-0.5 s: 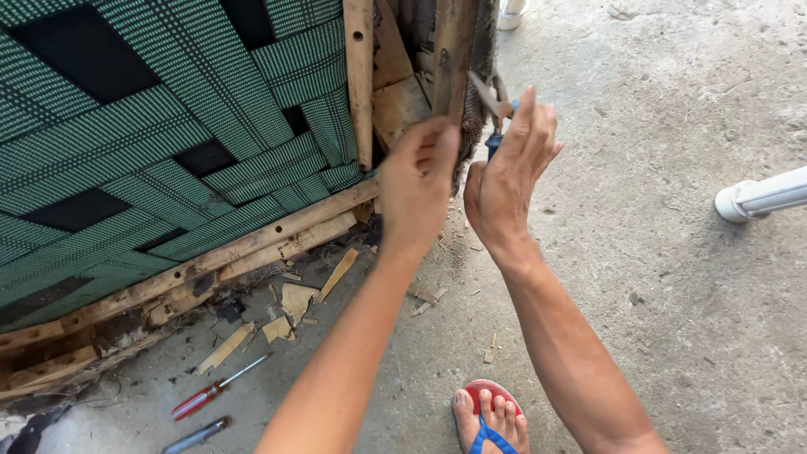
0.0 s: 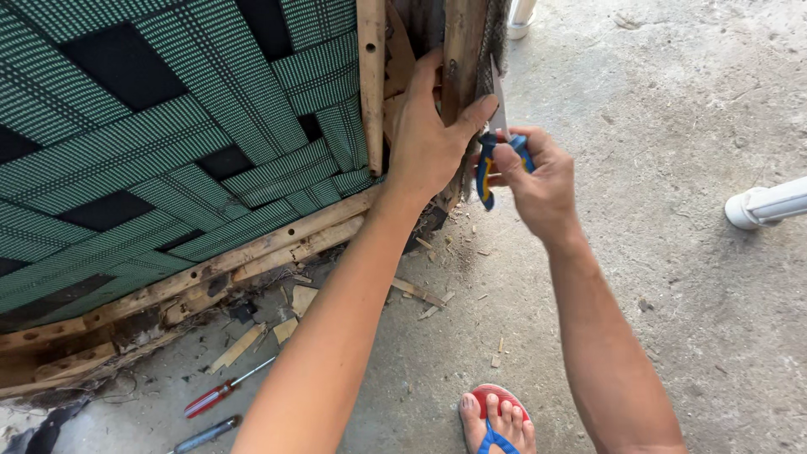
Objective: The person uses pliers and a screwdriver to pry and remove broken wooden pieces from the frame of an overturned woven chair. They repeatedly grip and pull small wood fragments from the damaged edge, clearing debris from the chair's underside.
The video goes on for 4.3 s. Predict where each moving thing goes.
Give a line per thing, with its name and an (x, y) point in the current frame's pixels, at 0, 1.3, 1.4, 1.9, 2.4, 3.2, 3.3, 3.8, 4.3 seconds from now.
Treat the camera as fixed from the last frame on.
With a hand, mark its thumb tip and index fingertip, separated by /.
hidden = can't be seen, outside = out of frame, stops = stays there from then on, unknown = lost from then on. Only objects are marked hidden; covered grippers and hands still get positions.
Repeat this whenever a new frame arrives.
blue and yellow needle-nose pliers: (501, 141) (502, 136) (495, 139) (516, 132) (512, 119) (515, 114) (507, 109) (501, 154) (518, 206)
left hand: (499, 100)/(445, 47) (481, 113)/(450, 93) (480, 87)/(430, 50) (496, 66)/(462, 33) (484, 74)/(464, 43) (489, 80)/(471, 47) (487, 79)/(472, 42) (483, 78)/(460, 44) (481, 82)/(460, 57)
right hand: (495, 148)/(497, 134) (489, 152)/(520, 114) (486, 146)/(509, 114) (494, 138)/(491, 142) (486, 129)/(494, 139) (491, 133)/(489, 140) (482, 132)/(477, 135) (491, 164)/(495, 170) (503, 221)/(532, 181)

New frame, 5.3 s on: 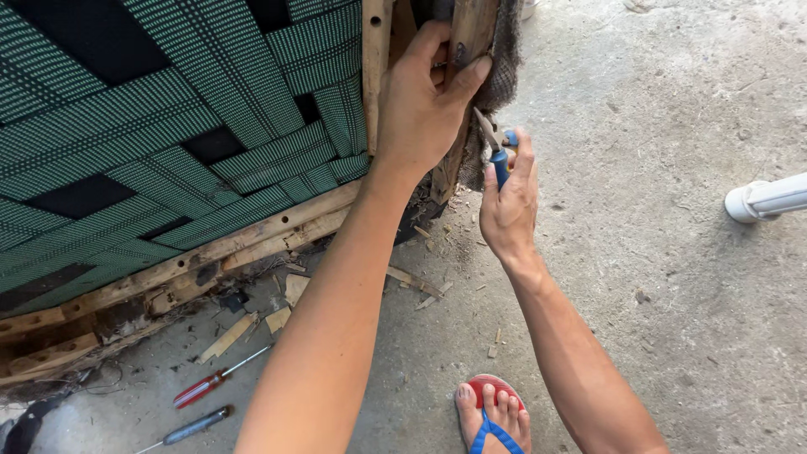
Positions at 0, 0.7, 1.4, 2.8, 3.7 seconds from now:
blue and yellow needle-nose pliers: (497, 149) (494, 165) (495, 173) (496, 167) (496, 147)
left hand: (487, 63)/(470, 40) (487, 64)/(467, 43) (498, 169)/(487, 171) (487, 182)/(470, 174) (471, 121)/(445, 98)
right hand: (491, 164)/(522, 128) (496, 170)/(485, 177) (512, 170)/(500, 170) (517, 146)/(471, 155) (466, 173)/(513, 134)

